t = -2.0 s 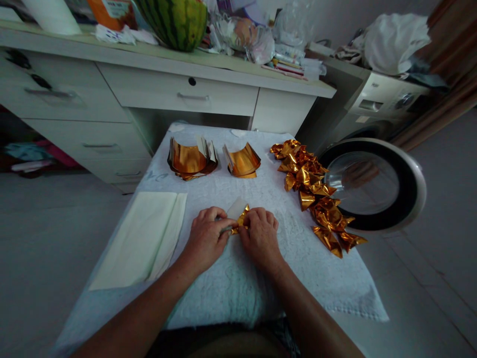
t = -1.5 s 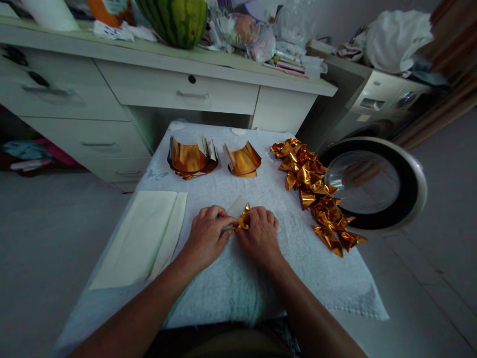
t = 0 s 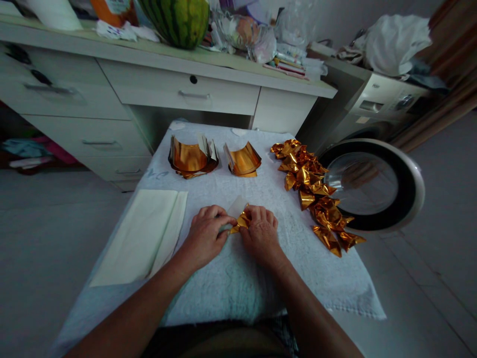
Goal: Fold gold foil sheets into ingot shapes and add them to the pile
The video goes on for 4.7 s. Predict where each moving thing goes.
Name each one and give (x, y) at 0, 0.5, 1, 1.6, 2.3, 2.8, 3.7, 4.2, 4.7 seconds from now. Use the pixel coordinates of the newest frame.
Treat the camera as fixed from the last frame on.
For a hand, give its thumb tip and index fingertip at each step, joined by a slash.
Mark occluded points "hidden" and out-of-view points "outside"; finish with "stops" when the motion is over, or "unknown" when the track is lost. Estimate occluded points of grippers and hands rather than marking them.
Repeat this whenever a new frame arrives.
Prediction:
partly folded gold foil sheet with white backing: (239, 218) (240, 217) (242, 219) (238, 217) (236, 208) (233, 211) (233, 206) (228, 205) (228, 211)
left hand: (223, 231)/(236, 224) (225, 230)/(236, 224) (233, 227)/(235, 226) (230, 227)/(230, 212) (227, 212)/(217, 195) (221, 207)/(214, 202) (222, 208)/(214, 199) (222, 214)/(224, 197) (225, 216)/(231, 202)
right hand: (244, 226)/(244, 213) (252, 226)/(246, 213) (255, 206)/(253, 204) (249, 210)/(247, 207) (247, 209)/(251, 207) (243, 216)/(245, 214) (242, 213)/(247, 206) (246, 222)/(245, 196) (252, 229)/(238, 231)

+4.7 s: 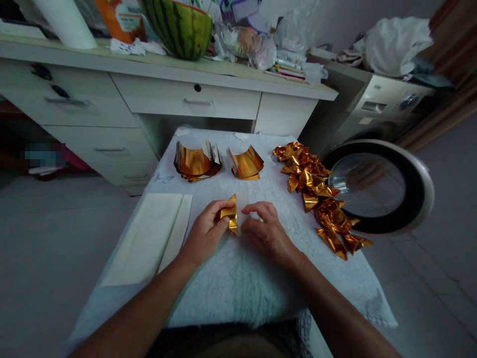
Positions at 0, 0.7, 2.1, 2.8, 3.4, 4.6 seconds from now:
partly folded gold foil sheet with white backing: (231, 214) (237, 223) stops
left hand: (229, 219)/(235, 205) (229, 227)/(232, 229) (233, 238)/(235, 235) (232, 239)/(236, 234) (232, 238)/(236, 234) (232, 232)/(232, 225)
right hand: (255, 232)/(241, 233) (241, 234)/(240, 237) (242, 230)/(241, 230) (241, 233)/(242, 229) (248, 233)/(239, 209) (244, 210)/(243, 211)

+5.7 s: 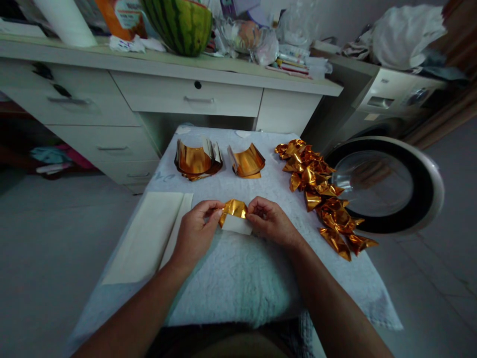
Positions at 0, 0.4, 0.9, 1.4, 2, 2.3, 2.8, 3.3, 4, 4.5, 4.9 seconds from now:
left hand: (221, 210)/(224, 209) (224, 214)/(232, 211) (226, 219)/(236, 217) (230, 234)/(240, 228) (236, 238)/(239, 234) (238, 237)/(240, 236) (238, 235)/(243, 235) (237, 230)/(237, 233) stops
right hand: (246, 217)/(251, 217) (249, 224)/(246, 226) (253, 230)/(244, 229) (248, 240)/(241, 232) (250, 239)/(246, 234) (249, 236)/(245, 233) (248, 236)/(244, 237) (255, 231)/(245, 228) (250, 229)/(243, 227) stops

